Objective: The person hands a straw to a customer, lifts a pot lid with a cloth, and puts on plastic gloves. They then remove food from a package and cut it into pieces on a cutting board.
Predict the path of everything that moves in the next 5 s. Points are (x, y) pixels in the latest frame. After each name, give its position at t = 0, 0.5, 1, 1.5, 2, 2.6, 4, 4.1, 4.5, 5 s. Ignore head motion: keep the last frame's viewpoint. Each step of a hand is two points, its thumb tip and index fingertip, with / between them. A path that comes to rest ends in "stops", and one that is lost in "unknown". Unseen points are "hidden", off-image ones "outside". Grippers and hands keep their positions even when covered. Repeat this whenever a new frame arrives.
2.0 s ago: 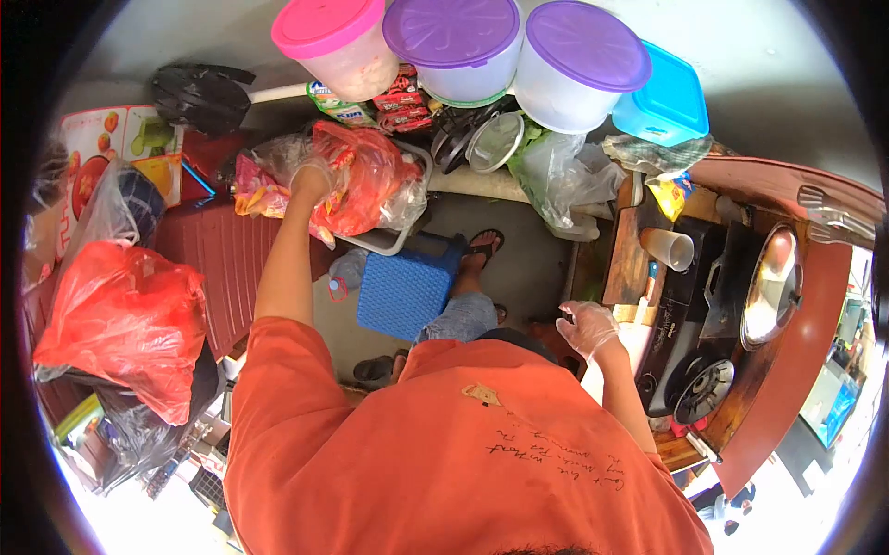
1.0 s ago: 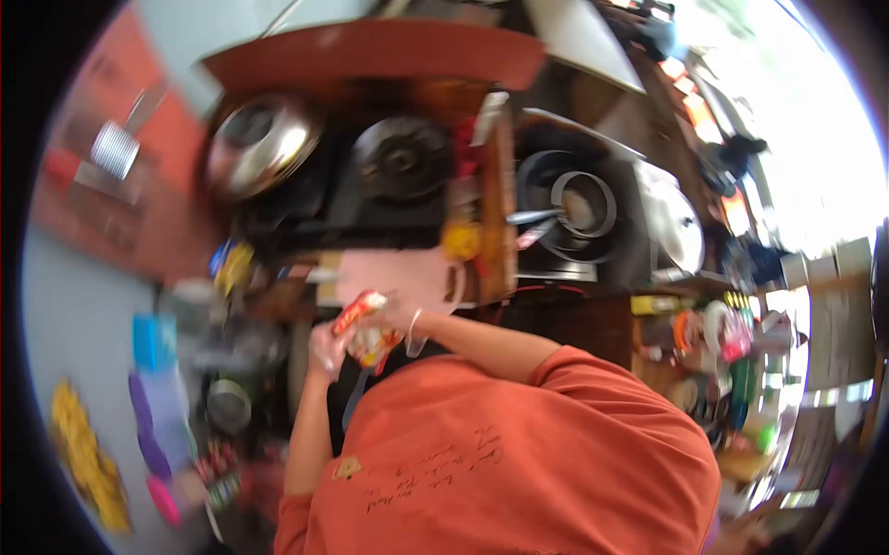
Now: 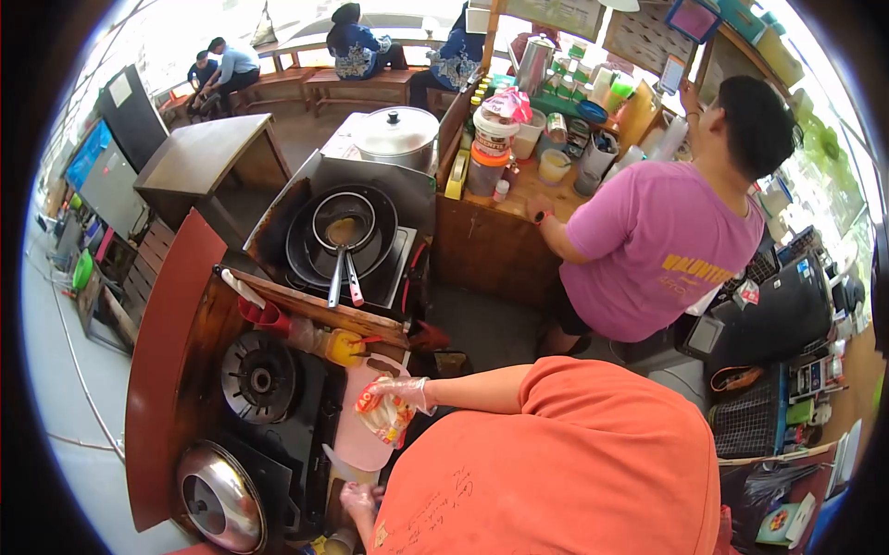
red and clear plastic food package: (385, 413) (370, 425) (351, 421) (354, 418) (359, 420) (362, 416) (366, 403) (366, 403) (366, 403) (363, 393)
blue-handled knife: (339, 468) (316, 407) (293, 445) (346, 443) (330, 425) (333, 444) (356, 424) (352, 426) (335, 440) (316, 441)
pink cutting board: (365, 423) (365, 423) (365, 423) (365, 423) (365, 423) (365, 423) (382, 400) (379, 401) (364, 412) (355, 411)
left hand: (368, 479)/(363, 481) (340, 417)/(341, 431) (321, 435)/(318, 433) (361, 447)/(355, 448) (351, 444)/(334, 427) (339, 455)/(338, 452) (354, 446)/(337, 437) (354, 451)/(338, 446) (351, 455)/(336, 447) (360, 402)/(346, 393)
right hand: (370, 388)/(367, 400) (344, 407)/(345, 408) (327, 404)/(331, 398) (325, 405)/(332, 400) (329, 398)/(336, 395) (339, 395)/(344, 392) (408, 401)/(410, 402) (407, 399)/(408, 400) (397, 407)/(400, 408) (367, 400)/(373, 395)

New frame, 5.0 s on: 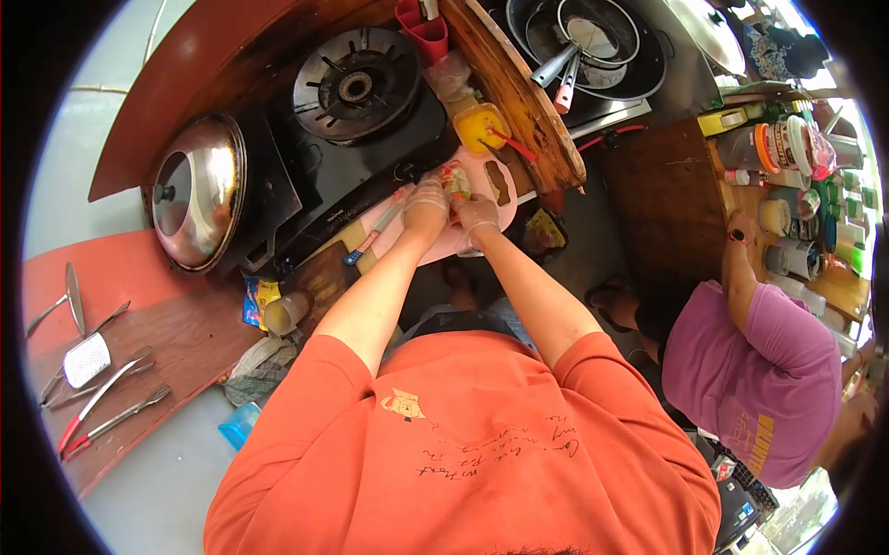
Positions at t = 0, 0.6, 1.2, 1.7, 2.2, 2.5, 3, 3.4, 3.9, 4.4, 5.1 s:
red and clear plastic food package: (453, 187) (460, 208) (466, 210) (461, 203) (460, 205) (482, 206) (494, 205) (496, 204) (482, 213) (469, 221) (467, 206)
handful of pale food sticks: hidden hidden hidden (431, 189) (417, 189) (395, 191) (406, 205) (399, 201) stops
left hand: (442, 194)/(436, 172) (431, 204)/(432, 196) (460, 206)/(450, 195) (451, 200)/(449, 187) (440, 192)/(436, 184) (401, 186)/(397, 183) (403, 214)/(388, 203) (412, 219)/(405, 210) (476, 208)/(463, 202) (473, 215)/(466, 204) (453, 192)/(450, 188)
right hand: (450, 198)/(458, 197) (467, 195)/(464, 192) (477, 188)/(464, 187) (467, 183)/(460, 182) (466, 192)/(459, 184) (493, 193)/(488, 188) (508, 193)/(505, 184) (513, 191)/(500, 185) (492, 199)/(480, 192) (474, 200)/(473, 201) (481, 191)/(464, 190)

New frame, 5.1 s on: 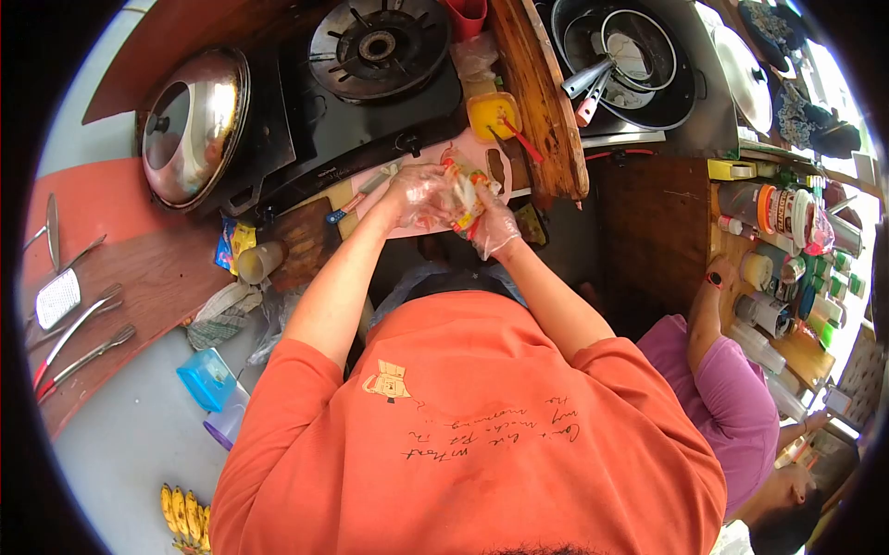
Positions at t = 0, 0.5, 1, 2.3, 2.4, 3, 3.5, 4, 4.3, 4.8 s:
red and clear plastic food package: (463, 191) (465, 190) (470, 178) (482, 179) (484, 180) (490, 195) (485, 199) (484, 190) (482, 186) (479, 177)
handful of pale food sticks: hidden hidden hidden (595, 188) (574, 191) (451, 181) (424, 186) stops
left hand: (453, 175)/(450, 170) (470, 188)/(458, 175) (484, 202)/(480, 196) (464, 179)/(459, 169) (454, 173)/(451, 167) (417, 169)/(415, 172) (391, 192)/(377, 179) (481, 202)/(477, 190) (483, 197)/(468, 176) (479, 181)/(476, 162)
right hand: (480, 180)/(463, 174) (476, 174)/(463, 171) (489, 173)/(470, 169) (510, 169)/(491, 160) (515, 171)/(495, 161) (523, 188)/(507, 186) (519, 188)/(497, 184) (508, 182)/(488, 176) (504, 177)/(485, 165) (501, 176)/(483, 162)

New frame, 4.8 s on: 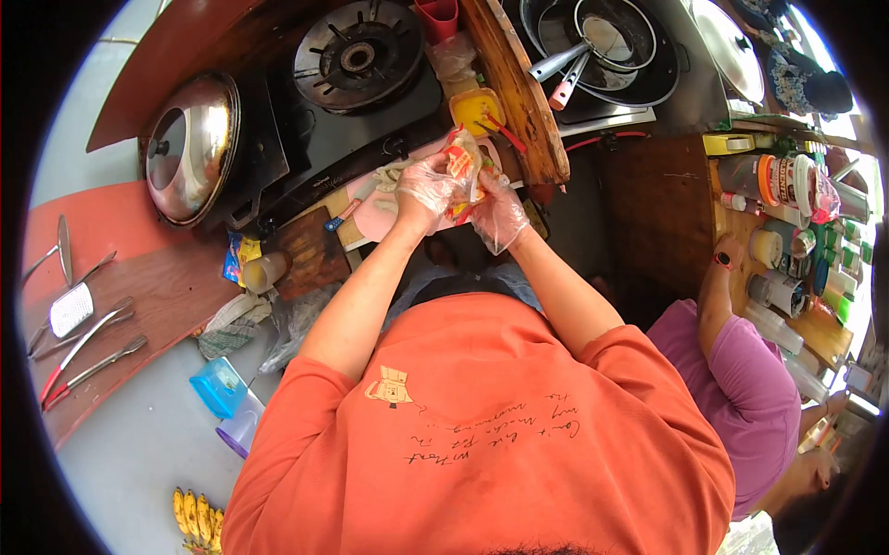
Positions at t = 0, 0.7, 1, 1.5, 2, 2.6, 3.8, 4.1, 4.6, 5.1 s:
red and clear plastic food package: (463, 172) (465, 175) (466, 172) (470, 178) (472, 172) (483, 190) (457, 170) (430, 187) (446, 206) (340, 288)
handful of pale food sticks: hidden hidden hidden hidden (423, 164) (415, 173) (404, 178) stops
left hand: (462, 175)/(458, 157) (458, 169)/(451, 158) (460, 162)/(451, 155) (465, 192)/(456, 182) (433, 161)/(431, 148) (415, 176)/(411, 160) (403, 197)/(394, 190) (443, 193)/(436, 192) (446, 197)/(453, 212) (341, 308)/(316, 276)
right hand: (484, 168)/(466, 157) (477, 163)/(467, 153) (478, 161)/(468, 152) (477, 158)/(472, 146) (486, 162)/(483, 148) (502, 181)/(489, 175) (481, 161)/(467, 158) (446, 184)/(443, 177) (434, 207)/(431, 189) (347, 286)/(339, 280)

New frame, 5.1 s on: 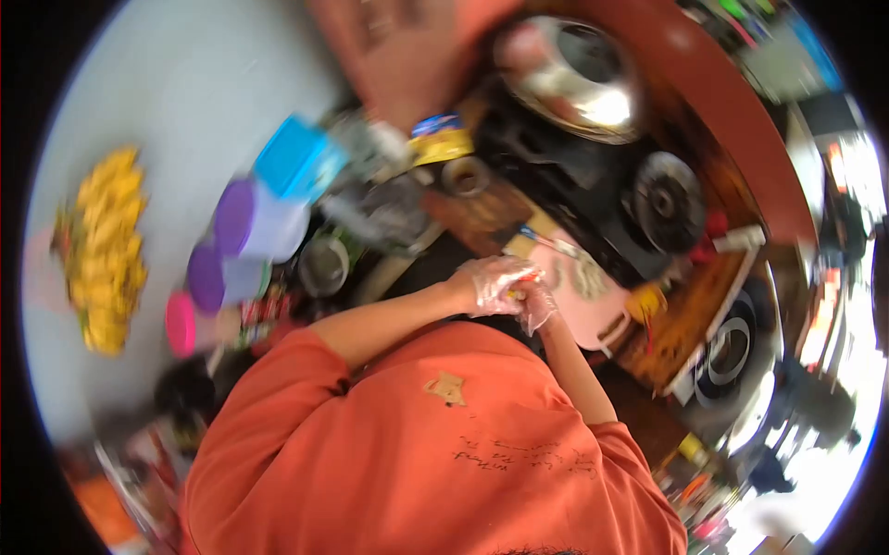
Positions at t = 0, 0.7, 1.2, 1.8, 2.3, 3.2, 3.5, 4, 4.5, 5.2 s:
red and clear plastic food package: (520, 286) (299, 369) hidden hidden hidden hidden hidden hidden hidden hidden
blue-handled knife: (549, 241) (549, 241) (549, 241) (549, 241) (554, 241) (545, 271) (542, 279) (541, 289) (549, 297) (546, 286)
pale food stick: hidden hidden hidden (559, 277) (566, 275) (569, 275) (572, 275) (581, 277) (609, 274) (609, 274)
pale food stick: hidden hidden hidden hidden hidden hidden hidden hidden (603, 285) (576, 294)
left hand: (518, 302)/(536, 266) (296, 368)/(296, 365) (287, 359)/(286, 351) (493, 295)/(499, 283) (546, 247)/(546, 241) (536, 277)/(555, 263) (533, 285)/(551, 274) (533, 295)/(552, 283) (539, 304)/(558, 294) (538, 293)/(553, 281)
right hand: (512, 285)/(506, 271) (400, 342)/(395, 334) (477, 309)/(472, 303) (571, 320)/(572, 318) (559, 285)/(562, 293) (557, 278)/(554, 282) (555, 281)/(551, 284) (554, 289)/(552, 290) (590, 288)/(591, 292) (560, 299)/(554, 303)

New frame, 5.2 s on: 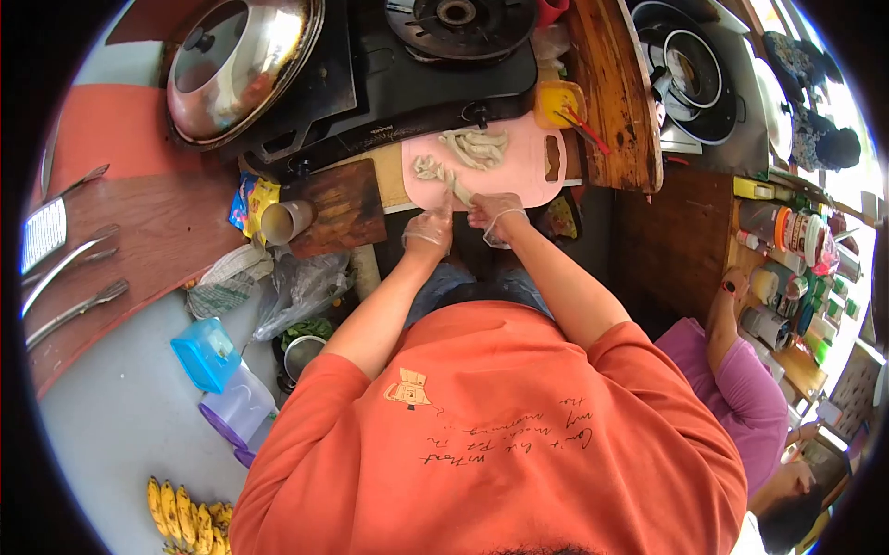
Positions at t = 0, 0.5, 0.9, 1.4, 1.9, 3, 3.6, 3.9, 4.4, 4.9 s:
blue-handled knife: (449, 196) (457, 195) (465, 196) (472, 202) (456, 189) (477, 191) (468, 187) (495, 190) (502, 193) (509, 184)
pale food stick: (461, 190) (459, 182) (460, 179) (446, 173) (446, 173) hidden hidden hidden hidden hidden
pale food stick: hidden hidden hidden hidden hidden hidden (500, 154) (502, 177) stops
left hand: (445, 213)/(446, 188) (454, 209)/(454, 184) (458, 211)/(463, 189) (469, 216)/(473, 192) (453, 207)/(454, 176) (475, 207)/(477, 184) (472, 203)/(470, 182) (491, 207)/(494, 180) (501, 204)/(508, 182) (509, 199)/(515, 178)
right hand: (471, 194)/(472, 202) (468, 190)/(469, 197) (474, 182)/(473, 190) (469, 169)/(481, 163) (485, 197)/(489, 198) (489, 188)/(491, 198) (506, 161)/(515, 149) (510, 188)/(509, 184) (524, 179)/(522, 179) (529, 175)/(535, 162)

